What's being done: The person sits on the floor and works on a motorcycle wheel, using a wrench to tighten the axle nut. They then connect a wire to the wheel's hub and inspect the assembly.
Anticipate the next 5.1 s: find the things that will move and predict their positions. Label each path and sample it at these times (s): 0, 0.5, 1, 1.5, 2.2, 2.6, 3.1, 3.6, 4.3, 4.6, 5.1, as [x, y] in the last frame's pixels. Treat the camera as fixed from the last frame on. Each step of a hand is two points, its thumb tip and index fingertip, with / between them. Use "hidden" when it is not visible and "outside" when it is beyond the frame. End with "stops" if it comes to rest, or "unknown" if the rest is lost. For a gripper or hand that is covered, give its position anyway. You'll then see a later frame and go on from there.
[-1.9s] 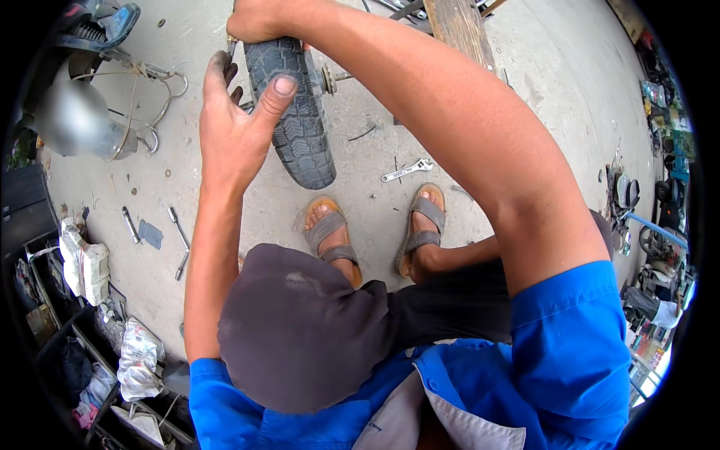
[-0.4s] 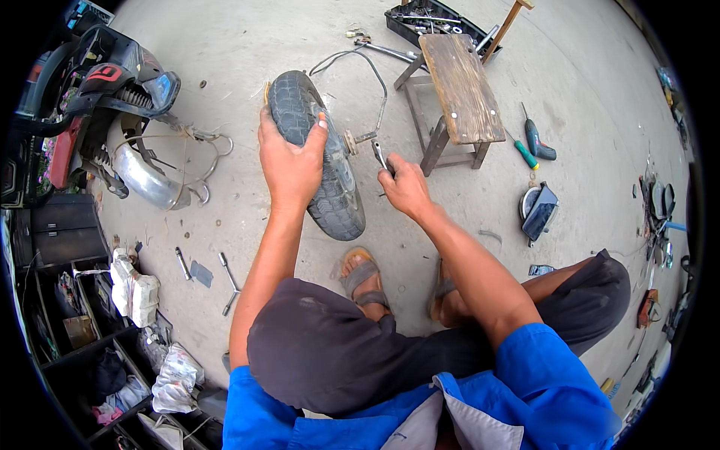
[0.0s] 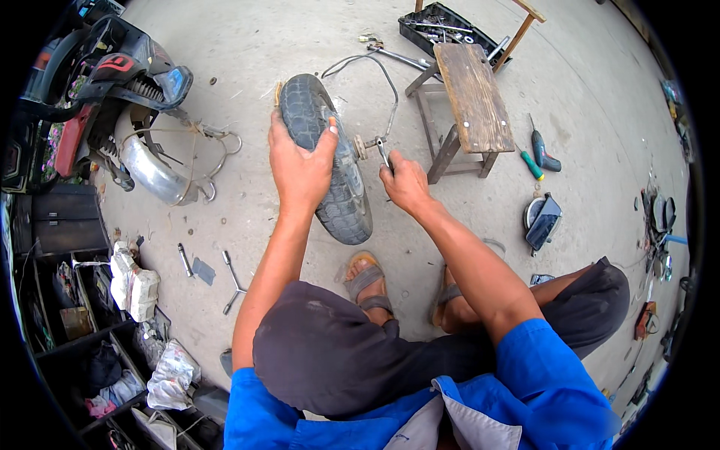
right hand: [384, 166]/[394, 167] [382, 156]/[377, 173] [383, 154]/[385, 167] [380, 157]/[386, 170] [377, 153]/[381, 171] [375, 160]/[383, 170] [372, 157]/[374, 174] [371, 163]/[379, 174] [374, 157]/[375, 176] [375, 164]/[384, 177] [387, 174]/[394, 181]

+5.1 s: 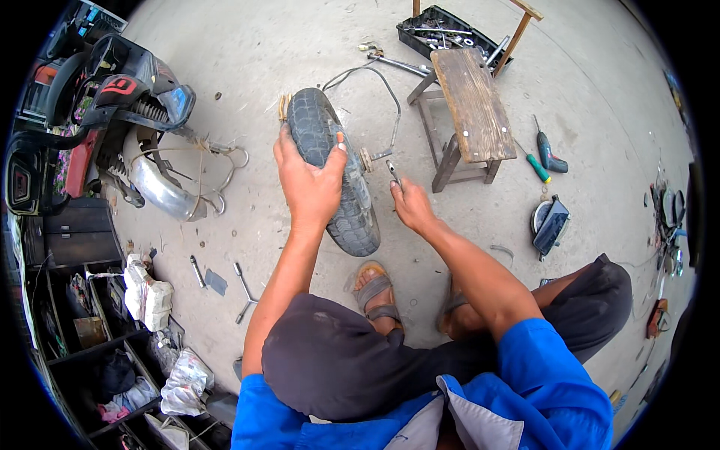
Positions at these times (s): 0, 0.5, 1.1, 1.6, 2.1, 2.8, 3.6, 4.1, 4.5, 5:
scooter wheel with black tire: [335, 172] [334, 175] [326, 179] [316, 189] [316, 193] [319, 195] [334, 185] [337, 182] [332, 186] [321, 190]
silver adjustable wrench: [395, 175] [438, 207] [447, 211] [455, 214] stops
black motor cable with white connectors: [379, 73] [379, 73] [379, 73] [364, 80] [363, 82] [371, 80] [369, 73] [383, 65] [394, 9] outside
left hand: [337, 147]/[290, 125] [330, 148]/[284, 127] [314, 162]/[272, 143] [303, 178]/[262, 158] [314, 184]/[266, 165] [324, 188]/[273, 166] [361, 175]/[299, 152] [363, 174]/[302, 152] [355, 179]/[295, 157] [335, 186]/[282, 167]
right hand: [393, 184]/[401, 191] [441, 215]/[448, 215] [438, 206]/[434, 204] [394, 157]/[377, 150] [380, 142]/[368, 136] [412, 120]/[411, 118] [385, 99]/[396, 85] [393, 63]/[392, 77] outside/[401, 5] outside

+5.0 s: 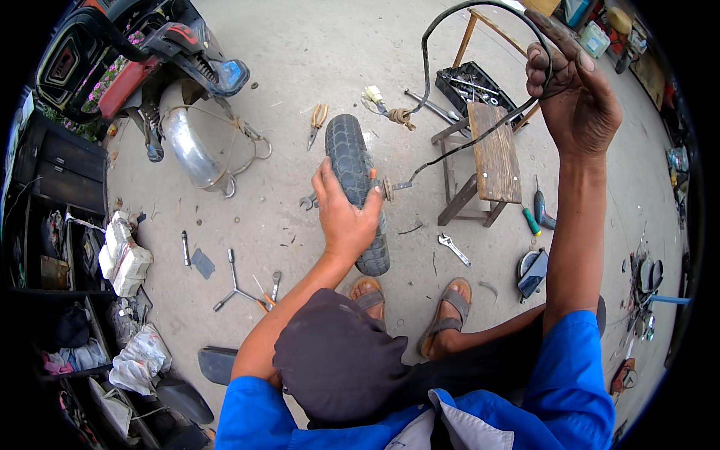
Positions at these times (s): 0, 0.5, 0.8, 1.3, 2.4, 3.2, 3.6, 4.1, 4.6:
scooter wheel with black tire: [359, 191] [359, 196] [366, 202] [376, 193] [379, 199] [391, 196] [389, 194] [385, 203] [387, 194]
black motor cable with white connectors: [523, 16] [588, 16] [597, 86] [630, 125] [631, 143] [630, 152] [621, 139] [607, 126] [573, 211]
left hand: [372, 190]/[328, 161] [365, 190]/[324, 167] [363, 186]/[328, 174] [369, 173]/[337, 165] [380, 181]/[392, 182] [405, 180]/[409, 177] [400, 184]/[407, 181] [401, 184]/[405, 177] [410, 147]/[405, 131]
right hand: [588, 54]/[532, 17] [618, 31]/[600, 29] [602, 81]/[589, 81] [632, 124]/[621, 120] [630, 139]/[621, 126] [626, 145]/[617, 134] [620, 138]/[610, 123] [610, 128]/[598, 109] [562, 215]/[548, 197]

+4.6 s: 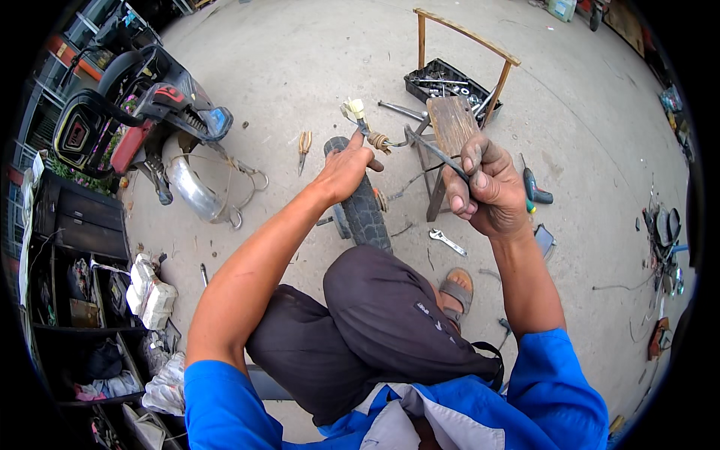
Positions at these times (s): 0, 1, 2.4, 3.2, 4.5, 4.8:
black motor cable with white connectors: [456, 168] [452, 253] [447, 266] [453, 261] [494, 113] [474, 103]
small metal axle nut: hidden hidden [376, 182] [405, 221] hidden hidden
left hand: [368, 155]/[367, 142] [350, 150]/[349, 146] [361, 160]/[349, 160] [357, 156]/[344, 159] stops
right hand: [483, 178]/[468, 166] [445, 260]/[447, 248] [380, 176]/[377, 177] [405, 212]/[393, 203] [494, 114]/[497, 105] [465, 103]/[470, 93]

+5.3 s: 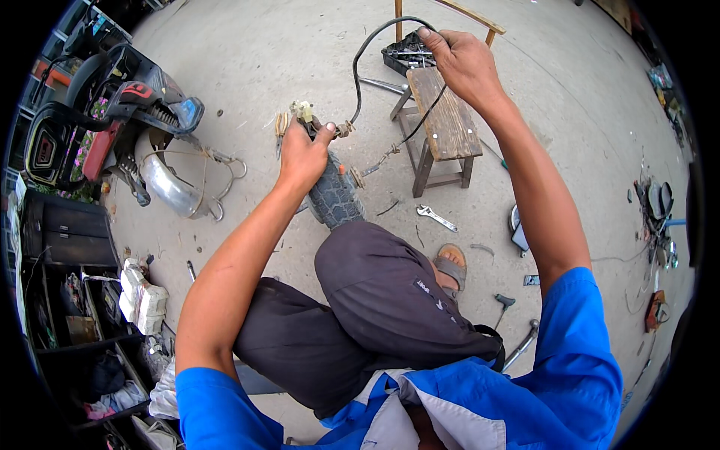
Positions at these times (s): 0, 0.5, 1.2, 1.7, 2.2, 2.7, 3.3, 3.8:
black motor cable with white connectors: [422, 24] [374, 30] [422, 38] [412, 36] [406, 34] stops
small metal axle nut: [395, 148] [395, 148] [395, 148] [385, 150] [379, 160] [378, 164] [378, 162] [378, 169]
left hand: [330, 127]/[315, 128] [320, 135]/[306, 132] [314, 135]/[307, 134] [313, 136]/[305, 137] [314, 134]/[309, 136] [317, 132]/[309, 134] stops
right hand: [418, 31]/[439, 57] [370, 37]/[392, 54] [443, 71]/[460, 54] [395, 136]/[388, 143] [383, 151]/[383, 152] [377, 155]/[378, 157] [380, 151]/[380, 157] [377, 162]/[378, 164]

